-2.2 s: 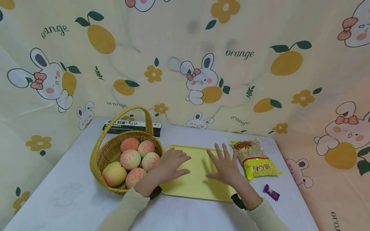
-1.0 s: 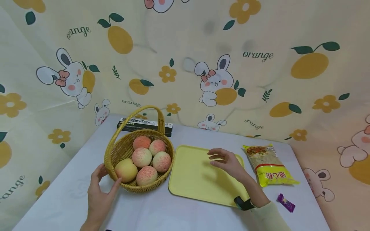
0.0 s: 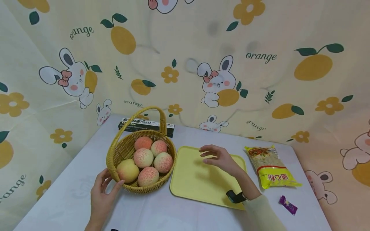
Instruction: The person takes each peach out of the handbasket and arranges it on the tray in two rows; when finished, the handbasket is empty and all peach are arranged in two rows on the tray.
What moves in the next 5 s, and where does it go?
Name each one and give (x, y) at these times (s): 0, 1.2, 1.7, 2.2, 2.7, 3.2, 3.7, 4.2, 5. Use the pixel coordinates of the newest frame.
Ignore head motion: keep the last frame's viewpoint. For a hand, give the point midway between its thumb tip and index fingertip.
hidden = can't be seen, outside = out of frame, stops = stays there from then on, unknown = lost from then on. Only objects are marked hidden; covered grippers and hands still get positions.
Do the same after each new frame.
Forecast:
right hand: (205, 155) (169, 144) (155, 147) (147, 150) (145, 153) (143, 152) (144, 156) (144, 158) (144, 153)

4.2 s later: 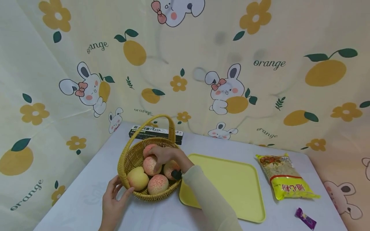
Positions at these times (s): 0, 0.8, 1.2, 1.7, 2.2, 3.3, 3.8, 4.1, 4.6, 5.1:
pink speckled peach: (152, 166) (152, 162) (159, 156) (182, 150) (194, 155) (198, 160) stops
right hand: (153, 164) (153, 160) (160, 153) (183, 148) (197, 153) (200, 159) (200, 159) (200, 159) (202, 153) (191, 143)

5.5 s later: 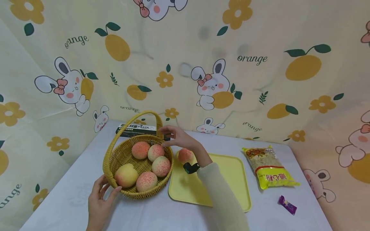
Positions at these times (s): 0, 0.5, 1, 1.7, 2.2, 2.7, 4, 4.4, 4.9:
right hand: (164, 137) (149, 140) (141, 140) (137, 142) (136, 144) (136, 144) (136, 150) (137, 152) (135, 148)

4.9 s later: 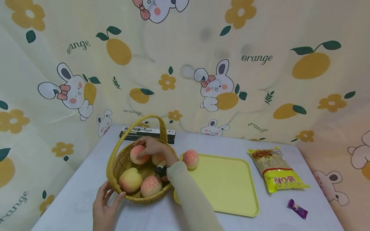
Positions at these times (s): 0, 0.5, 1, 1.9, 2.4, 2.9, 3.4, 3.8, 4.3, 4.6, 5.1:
pink speckled peach: (139, 155) (142, 150) (154, 147) (186, 143) (200, 145) (209, 152) (211, 159) (212, 162) (212, 163) stops
right hand: (138, 151) (143, 147) (155, 143) (189, 140) (204, 142) (212, 149) (214, 156) (215, 159) (216, 160) stops

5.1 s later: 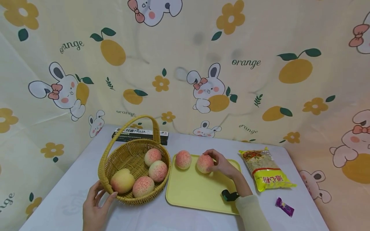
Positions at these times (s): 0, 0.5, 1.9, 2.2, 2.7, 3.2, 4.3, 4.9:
right hand: (208, 162) (209, 163) (189, 147) (168, 148) (137, 155) (122, 172) (118, 185) (117, 186)

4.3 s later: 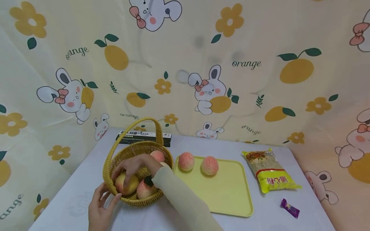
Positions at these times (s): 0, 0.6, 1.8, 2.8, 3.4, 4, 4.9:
large yellow peach: (127, 184) (127, 184) (128, 183) (129, 172) (146, 155) (174, 143) (212, 150)
right hand: (121, 186) (121, 187) (126, 186) (128, 170) (147, 151) (178, 139) (216, 146)

